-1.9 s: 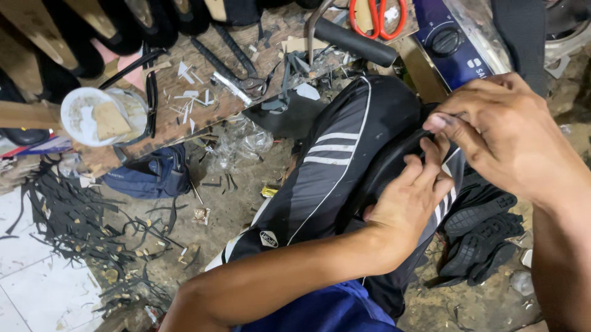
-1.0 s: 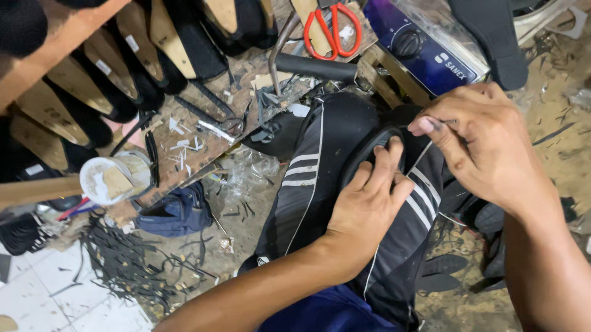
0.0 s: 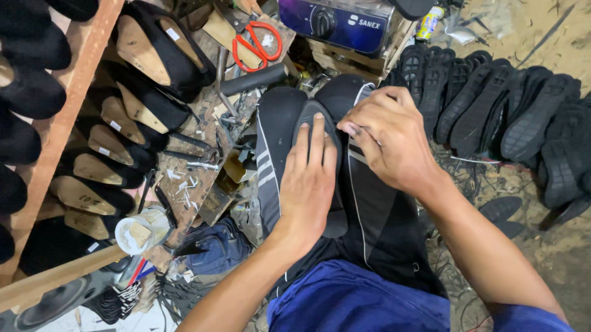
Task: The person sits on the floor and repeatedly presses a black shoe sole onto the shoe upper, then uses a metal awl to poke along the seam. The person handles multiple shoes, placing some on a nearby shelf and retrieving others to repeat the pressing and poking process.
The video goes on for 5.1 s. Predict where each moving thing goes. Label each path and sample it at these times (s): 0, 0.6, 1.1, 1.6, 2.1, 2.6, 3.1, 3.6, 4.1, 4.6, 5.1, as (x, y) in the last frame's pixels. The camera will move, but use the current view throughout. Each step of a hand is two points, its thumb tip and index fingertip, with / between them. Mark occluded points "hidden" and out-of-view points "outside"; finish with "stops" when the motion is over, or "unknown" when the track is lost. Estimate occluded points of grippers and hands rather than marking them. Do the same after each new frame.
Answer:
black rubber sole with grid tread: (319, 161) (325, 170) (327, 176) (327, 178) (328, 179) (330, 179) (328, 178) (328, 180) (328, 178) (327, 179) (323, 179)
left hand: (320, 170)/(325, 135) (322, 207)/(330, 144) (325, 180)/(329, 143) (323, 179)/(328, 143) (324, 180)/(327, 146) (323, 182)/(327, 147) (325, 180)/(329, 147) (327, 180)/(328, 146) (327, 178)/(329, 147) (326, 178)/(329, 148) (314, 159)/(296, 126)
right hand: (349, 129)/(346, 127) (352, 176)/(351, 170) (347, 209)/(348, 202) (347, 226)/(348, 217) (355, 247)/(356, 240) (350, 209)/(349, 205) (344, 138)/(347, 140) (351, 180)/(354, 176) (354, 250)/(356, 242) (355, 254)/(355, 245) (319, 244)/(339, 199)

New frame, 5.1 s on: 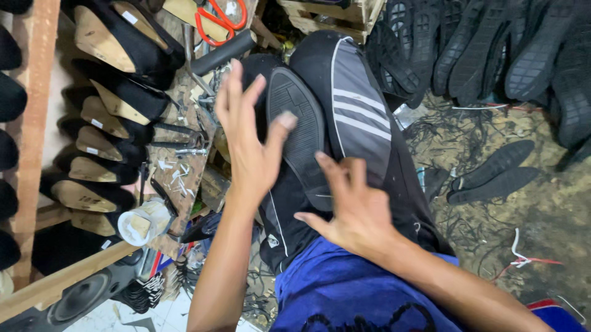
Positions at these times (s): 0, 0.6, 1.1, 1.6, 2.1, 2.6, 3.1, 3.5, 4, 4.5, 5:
black shoe upper on wooden last: (295, 148) (295, 137) (216, 125) (211, 119) (219, 110) (215, 119) (242, 122) (206, 119) (172, 133) (151, 128) (161, 130)
black rubber sole with grid tread: (299, 136) (399, 138) (335, 144) (317, 144) (317, 144) (317, 144) (317, 144) (328, 125) (321, 130) (182, 161) (182, 169)
left hand: (285, 116)/(261, 82) (273, 116)/(268, 92) (144, 111)/(152, 91) (130, 123)/(144, 91) (129, 119)/(149, 85) (161, 125)/(136, 92) (200, 138)/(168, 101) (185, 116)/(159, 79) (141, 136)/(122, 77) (162, 131)/(124, 84) (166, 136)/(137, 93)
right hand: (310, 206)/(324, 157) (378, 221)/(399, 161) (340, 194)/(341, 155) (277, 182)/(270, 121) (281, 167)/(278, 116) (279, 174)/(279, 127) (285, 172)/(288, 125) (330, 135)/(359, 72) (352, 133)/(352, 118) (281, 135)/(284, 123) (278, 144)/(278, 132)

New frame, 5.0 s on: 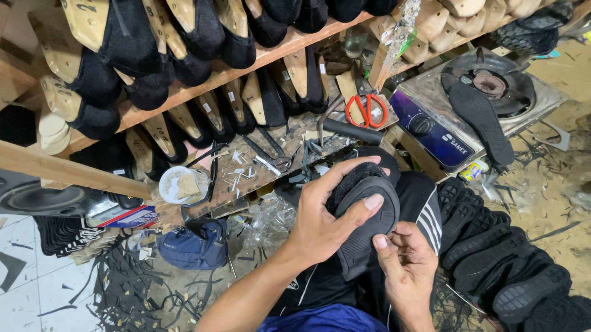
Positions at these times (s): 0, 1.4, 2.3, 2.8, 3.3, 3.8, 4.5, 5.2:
black shoe upper on wooden last: (356, 184) (418, 222) (417, 225) (410, 225) (403, 220) (365, 185) (331, 167) (316, 167)
black rubber sole with grid tread: (368, 226) (438, 246) (437, 242) (433, 240) (423, 234) (378, 211) (418, 240) (406, 254)
thin metal awl: hidden (506, 305) (524, 284) (513, 282) (501, 273) hidden hidden hidden
left hand: (377, 200)/(374, 160) (450, 238)/(447, 200) (448, 244)/(445, 205) (441, 242)/(436, 204) (432, 236)/(427, 200) (391, 197)/(386, 168) (325, 144)/(321, 124) (272, 134)/(293, 126)
right hand: (378, 239)/(384, 232) (503, 305)/(481, 285) (529, 288)/(509, 272) (521, 284)/(498, 266) (516, 280)/(486, 256) (462, 229)/(455, 220) (406, 277)/(429, 235) (376, 255)/(396, 223)

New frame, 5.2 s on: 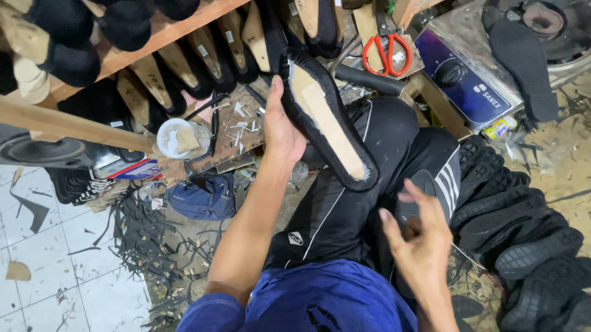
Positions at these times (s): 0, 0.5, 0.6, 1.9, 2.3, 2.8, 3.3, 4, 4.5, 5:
black shoe upper on wooden last: (325, 120) (330, 122) (331, 122) (327, 131) (326, 131) (376, 134) (310, 137) (314, 125) (351, 143) (334, 145)
black rubber sole with grid tread: (417, 212) (417, 212) (417, 212) (417, 212) (417, 212) (417, 212) (417, 212) (419, 199) (426, 219) (423, 227)
left hand: (275, 80)/(299, 70) (275, 90)/(285, 73) (276, 89)/(286, 72) (267, 98)/(290, 83) (268, 99)/(290, 84) (363, 148)/(351, 94) (303, 147)/(320, 142) (299, 133)/(328, 130) (318, 157)/(358, 152) (309, 166)/(354, 159)
right hand: (385, 215)/(410, 183) (353, 189)/(382, 147) (354, 189)/(383, 148) (349, 204)/(370, 167) (353, 207)/(375, 166) (363, 197)/(383, 157) (380, 190)/(378, 165) (428, 208)/(437, 203) (433, 225)/(438, 224) (434, 225)/(438, 221)

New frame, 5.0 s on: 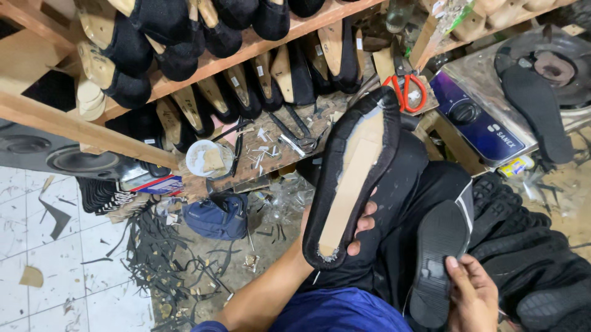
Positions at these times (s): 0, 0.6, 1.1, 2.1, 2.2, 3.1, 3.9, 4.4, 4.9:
black shoe upper on wooden last: (353, 175) (353, 183) (353, 180) (363, 164) (345, 151) (305, 54) (305, 65) stops
black rubber sole with grid tread: (439, 263) (428, 265) (429, 265) (449, 251) (449, 247) (451, 240) (450, 231) (454, 227) (443, 227)
black shoe upper on numbered wooden last: (152, 17) (152, 17) (152, 17) (152, 17) (152, 17) (152, 17) (152, 17) (152, 17) outside
left hand: (327, 194)/(371, 190) (327, 199)/(368, 203) (325, 198)/(365, 197) (352, 177)/(360, 171) (340, 165)/(346, 159) (320, 61)/(295, 59) (325, 97)/(317, 66) (155, 17)/outside (125, 38)/(135, 21)
right hand: (449, 262)/(453, 258) (435, 263)/(439, 260) (435, 263)/(438, 259) (457, 259)/(464, 259) (455, 255)/(459, 258) (455, 238)/(463, 244) (458, 229)/(467, 229) (464, 222)/(472, 220) (446, 234)/(452, 229)

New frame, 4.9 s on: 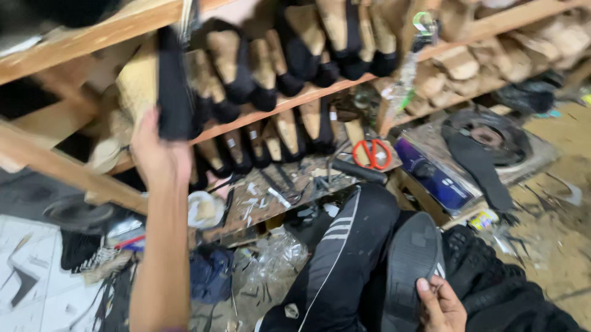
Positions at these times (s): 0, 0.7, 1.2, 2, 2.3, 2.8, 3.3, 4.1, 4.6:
black rubber sole with grid tread: (413, 272) (458, 206) (364, 146) (357, 149) stops
black shoe upper on numbered wooden last: (162, 88) (357, 273) (348, 268) (333, 211) (338, 199) (339, 181) (334, 185) (317, 192) (309, 198)
black rubber sole with fine ribs: (476, 166) (476, 166) (476, 166) (493, 155) (447, 178) (362, 227) (360, 221) (338, 201) (316, 193)
left hand: (150, 112)/(159, 100) (329, 258)/(332, 242) (382, 295)/(390, 249) (333, 214)/(327, 190) (336, 196)/(327, 167) (343, 189)/(350, 156) (352, 189)/(352, 165) (321, 159)/(317, 140) (285, 148)/(284, 140)
right hand: (422, 284)/(427, 280) (466, 228)/(473, 235) (375, 150)/(379, 143) (498, 158)/(502, 164) (462, 206)/(461, 215) (382, 241)/(381, 236) (379, 235)/(376, 230) (335, 251)/(360, 223) (335, 253)/(361, 228)

